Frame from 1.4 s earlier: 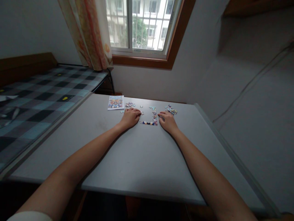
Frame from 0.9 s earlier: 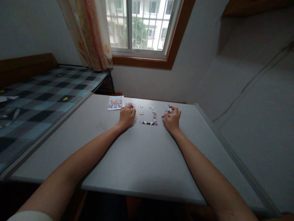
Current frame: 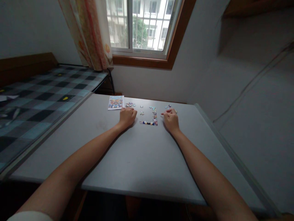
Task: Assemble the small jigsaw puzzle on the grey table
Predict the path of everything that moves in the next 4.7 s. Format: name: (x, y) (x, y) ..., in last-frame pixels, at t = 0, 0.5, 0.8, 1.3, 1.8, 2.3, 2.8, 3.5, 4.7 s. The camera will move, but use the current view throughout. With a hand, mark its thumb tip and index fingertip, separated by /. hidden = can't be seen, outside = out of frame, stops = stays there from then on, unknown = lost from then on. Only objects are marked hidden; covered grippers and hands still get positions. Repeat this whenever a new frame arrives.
left hand: (135, 111)/(134, 117) (136, 109)/(134, 117) (137, 112)/(137, 113) (138, 116)/(143, 115) (138, 117)/(143, 116) (139, 117)/(143, 115) (137, 115)/(137, 114) (133, 111)/(129, 107) (127, 107)/(125, 105)
right hand: (165, 112)/(161, 116) (161, 118)/(157, 115) stops

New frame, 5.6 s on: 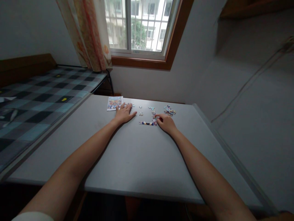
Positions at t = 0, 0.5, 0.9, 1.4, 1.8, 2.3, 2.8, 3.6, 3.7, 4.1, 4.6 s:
left hand: (136, 112)/(132, 104) (136, 112)/(132, 104) (134, 111)/(131, 106) (132, 111)/(130, 105) (132, 111)/(130, 108) (131, 111)/(130, 109) (130, 111)/(132, 108) (137, 114)/(139, 111) (137, 114)/(138, 111) (137, 113)/(138, 112) (138, 116)/(137, 116)

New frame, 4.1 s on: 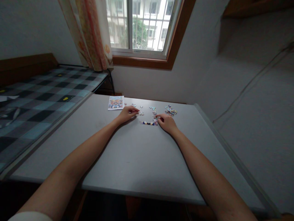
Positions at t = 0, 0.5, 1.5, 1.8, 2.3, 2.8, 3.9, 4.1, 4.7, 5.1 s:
blue-purple jigsaw piece: (138, 113) (138, 115) (139, 116) (139, 116) (141, 115) (148, 118) stops
left hand: (138, 113)/(139, 112) (139, 116)/(138, 115) (139, 118)/(137, 116) (139, 118)/(138, 117) (141, 116)/(140, 115) (149, 120)/(147, 118) (148, 118)/(148, 119) stops
right hand: (159, 119)/(155, 117) (159, 119)/(155, 117) (159, 119)/(155, 117) (159, 119)/(155, 117) (159, 118)/(155, 115) (149, 122)/(147, 118) (150, 120)/(150, 117) (151, 119)/(150, 116) (152, 119)/(151, 119) (152, 118)/(151, 119)

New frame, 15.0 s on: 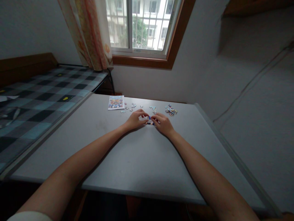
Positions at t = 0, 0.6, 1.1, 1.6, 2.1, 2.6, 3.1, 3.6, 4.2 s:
blue-purple jigsaw piece: (150, 118) (150, 118) (150, 119) (150, 118) (149, 119) (150, 119) (149, 117) (153, 115) (141, 116)
left hand: (148, 121)/(149, 117) (148, 121)/(149, 118) (148, 121)/(149, 118) (148, 120)/(149, 117) (148, 120)/(149, 117) (148, 120)/(149, 117) (150, 122)/(150, 118) (138, 115)/(138, 116) (137, 125)/(141, 123)
right hand: (151, 119)/(150, 121) (151, 119)/(150, 121) (150, 120)/(150, 121) (151, 119)/(150, 121) (152, 119)/(150, 121) (151, 119)/(150, 121) (150, 118)/(151, 120) (154, 114)/(154, 116) (142, 114)/(140, 114)

